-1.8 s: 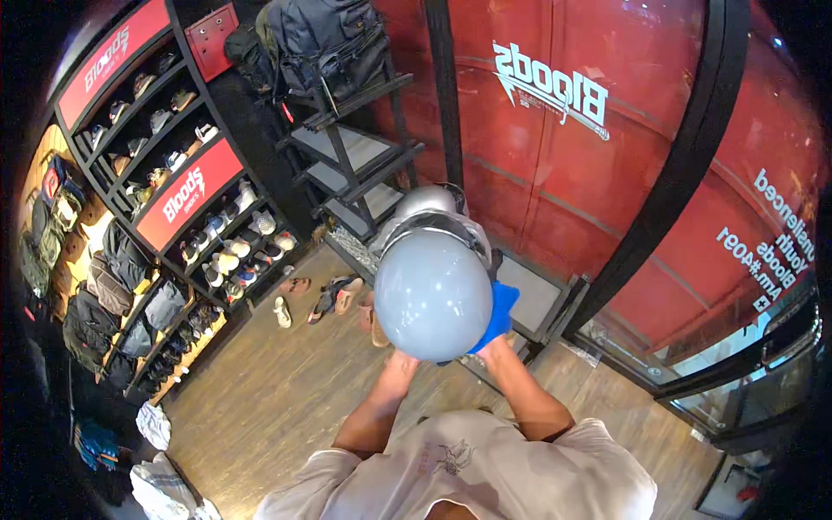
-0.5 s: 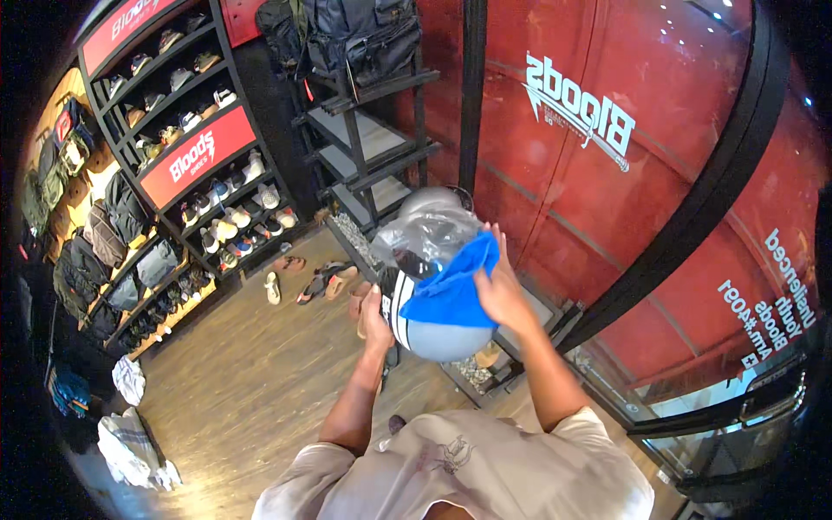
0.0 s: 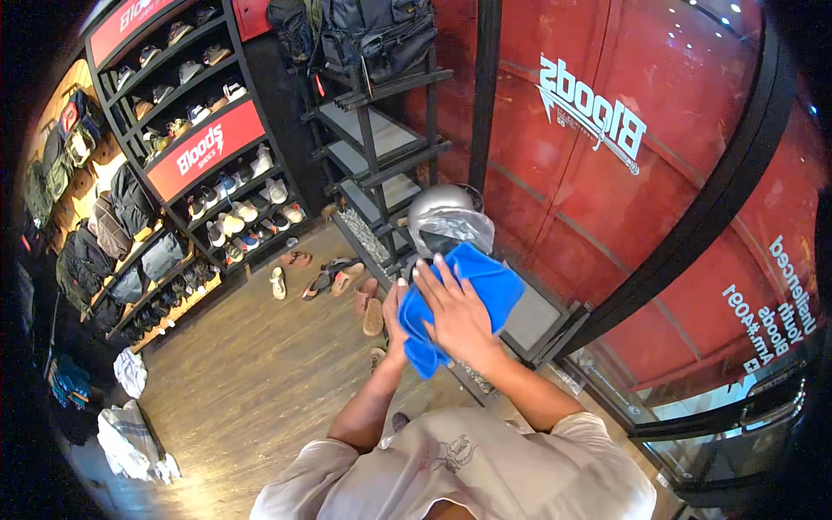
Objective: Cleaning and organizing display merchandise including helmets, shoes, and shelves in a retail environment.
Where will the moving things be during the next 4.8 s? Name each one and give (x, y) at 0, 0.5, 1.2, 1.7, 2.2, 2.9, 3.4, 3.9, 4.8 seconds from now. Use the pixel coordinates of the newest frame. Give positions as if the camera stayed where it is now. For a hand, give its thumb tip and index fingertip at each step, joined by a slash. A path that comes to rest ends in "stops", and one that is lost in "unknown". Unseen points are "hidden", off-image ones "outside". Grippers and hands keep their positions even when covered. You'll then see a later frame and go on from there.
glossy grey helmet with white stripes: (445, 296) (426, 271) (417, 270) (407, 298) (491, 321) (531, 300) stops
blue microfiber cloth: (465, 302) (446, 314) (485, 305) (484, 337) (539, 359) (552, 347) (554, 352) (531, 335) (469, 265)
crumpled white paper stuffing: hidden hidden hidden (473, 264) (473, 264) (473, 264) (473, 264) (466, 248) (457, 254)
black cloth: hidden hidden hidden (492, 277) (492, 277) (492, 277) (496, 281) (477, 260) hidden
left hand: (407, 296)/(404, 289) (370, 283)/(382, 280) (399, 297)/(421, 295) (365, 297)/(388, 290) (458, 290)/(460, 280) (512, 273)/(519, 271) (502, 283)/(499, 277) (467, 276)/(468, 264) (434, 284)/(441, 276)
right hand: (427, 326)/(421, 278) (432, 326)/(449, 285) (496, 273)/(468, 263) (469, 319)/(478, 313) (530, 344)/(537, 339) (547, 336)/(562, 326) (556, 343)/(558, 338) (516, 340)/(523, 315) (437, 277)/(457, 262)

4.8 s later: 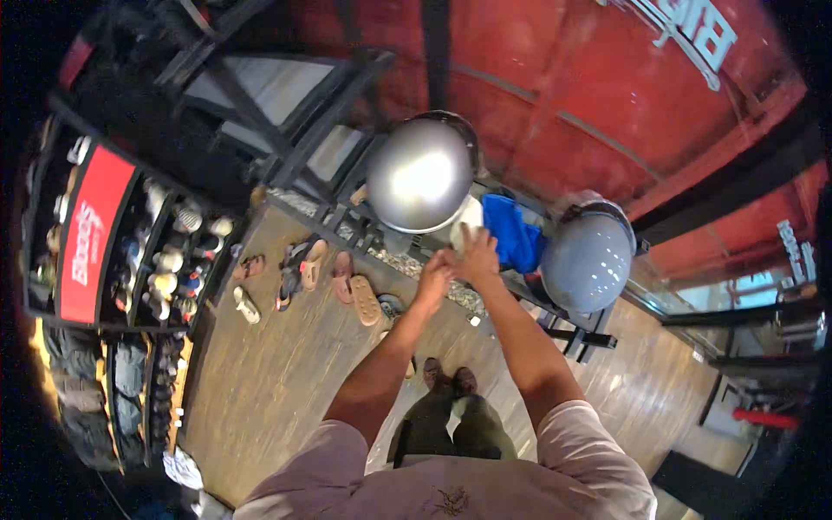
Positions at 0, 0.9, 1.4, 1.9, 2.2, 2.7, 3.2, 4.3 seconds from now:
crumpled white paper stuffing: (467, 224) (264, 387) (174, 367) (172, 288) (182, 283) (172, 286) (128, 314) (101, 328)
yellow slip-on shoe: (164, 283) (164, 283) (164, 283) (164, 283) (191, 280) (177, 301) (137, 314) (103, 336)
left hand: (442, 266)/(445, 249) (275, 370)/(291, 355) (184, 364)/(188, 348) (168, 285)/(167, 286) (186, 286)/(183, 281) (183, 304)/(182, 296) (147, 328)/(150, 323) (107, 334)/(108, 329)
right hand: (442, 255)/(461, 223) (310, 400)/(282, 364) (189, 355)/(196, 343) (188, 286)/(197, 283) (199, 284)/(208, 281) (194, 292)/(202, 276) (151, 310)/(143, 295) (121, 321)/(110, 312)

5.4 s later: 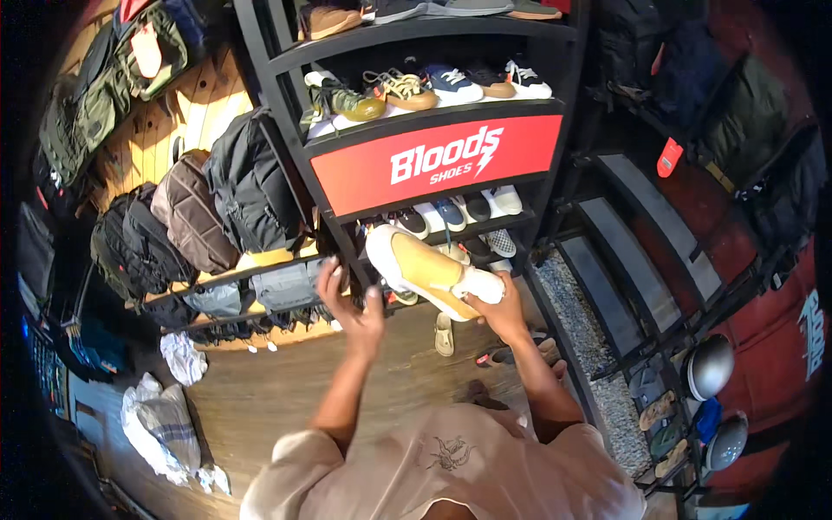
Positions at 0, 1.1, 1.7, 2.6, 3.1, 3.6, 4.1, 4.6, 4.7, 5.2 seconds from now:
crumpled white paper stuffing: (481, 285) (443, 296) (439, 306) (449, 299) (415, 267) hidden hidden hidden hidden hidden
yellow slip-on shoe: (426, 272) (419, 285) (413, 288) (414, 294) (420, 274) (433, 265) (426, 260) stops
left hand: (399, 279)/(372, 253) (411, 290)/(423, 280) (417, 296)/(414, 283) (374, 308)/(395, 304) (422, 300)/(429, 300) (430, 283)/(433, 287) (415, 291)/(419, 292) (511, 336)/(512, 335) (536, 360)/(537, 357) (610, 489)/(608, 487)
right hand: (467, 296)/(483, 277) (452, 319)/(454, 291) (452, 321)/(447, 304) (464, 303)/(458, 299) (431, 291)/(438, 284) (437, 283)/(439, 282) (445, 289)/(447, 286) (563, 382)/(564, 376) (577, 413)/(579, 407) outside

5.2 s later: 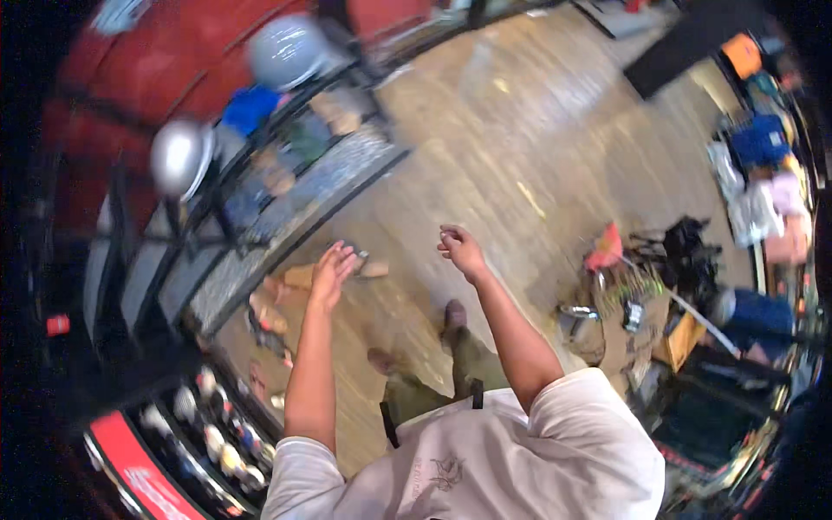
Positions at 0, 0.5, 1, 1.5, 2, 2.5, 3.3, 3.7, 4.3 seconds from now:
black and white plaid cloth: (633, 316) (633, 316) (633, 316) (636, 317) (616, 219) (290, 399) (166, 410) (143, 412) (125, 389)
left hand: (337, 250)/(343, 243) (531, 165)/(530, 168) (612, 224)/(605, 226) (621, 251)/(611, 252) (607, 205)/(600, 198) (260, 399)/(254, 392) (155, 421)/(156, 415) (123, 406)/(121, 396) (124, 388)/(117, 376)
right hand: (444, 237)/(441, 230) (588, 243)/(586, 240) (608, 315)/(608, 315) (629, 320)/(626, 323) (628, 224)/(614, 213) (303, 385)/(288, 366) (147, 376)/(153, 374) (147, 399)/(121, 364) (122, 388)/(125, 376)

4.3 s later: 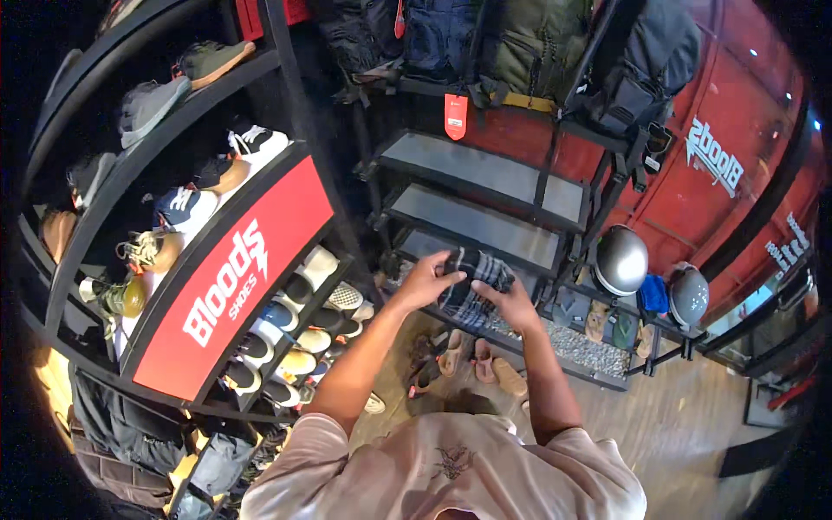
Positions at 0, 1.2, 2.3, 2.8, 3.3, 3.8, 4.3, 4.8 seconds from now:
black and white plaid cloth: (473, 285) (493, 233) (504, 203) (454, 179) (440, 158) (445, 158) (437, 163) (458, 146)
left hand: (463, 278)/(462, 259) (460, 244)/(479, 223) (409, 185)/(410, 176) (395, 201)/(396, 193) (406, 181)/(403, 162) (403, 187)/(397, 164) (399, 190)/(395, 167) (406, 187)/(399, 163)
right hand: (477, 282)/(479, 278) (510, 220)/(496, 223) (488, 211)/(492, 199) (442, 192)/(443, 182) (421, 172)/(420, 157) (427, 170)/(435, 165) (426, 174)/(430, 164) (430, 151)/(437, 145)

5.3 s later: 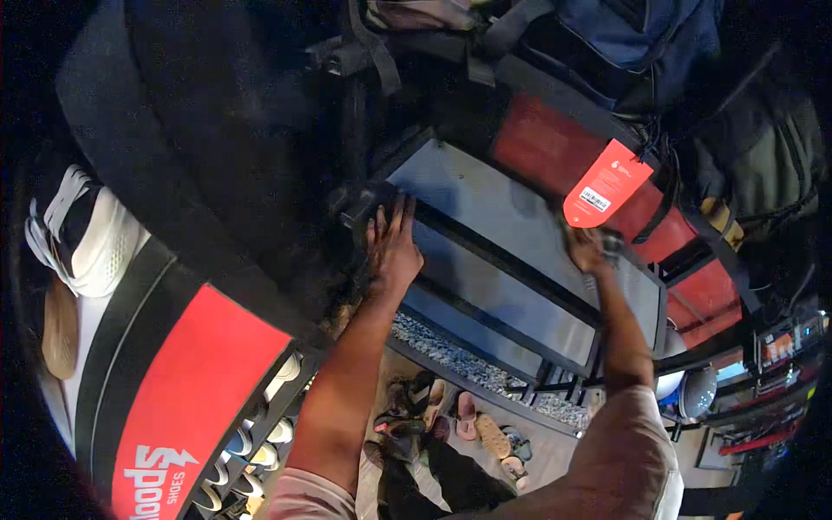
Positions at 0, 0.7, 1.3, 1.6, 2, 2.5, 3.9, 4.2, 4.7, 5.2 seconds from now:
black and white plaid cloth: (591, 239) (451, 157) (445, 142) (430, 148) (391, 181) (390, 181) (602, 325) (621, 319) (622, 296) (630, 292)
left hand: (409, 245)/(408, 200) (397, 290)/(394, 254) (411, 382)/(410, 359) (398, 396)/(397, 377) (405, 383)/(405, 364) (390, 402)/(389, 384) (515, 312)/(533, 286) (530, 326)/(553, 293) (529, 335)/(555, 297) (528, 335)/(553, 296)
right hand: (567, 234)/(565, 217) (414, 151)/(422, 147) (422, 139)/(430, 128) (403, 146)/(411, 135) (369, 207)/(355, 189) (351, 193)/(357, 187) (578, 340)/(589, 318) (597, 323)/(615, 303) (604, 293)/(613, 274) (611, 287)/(620, 272)

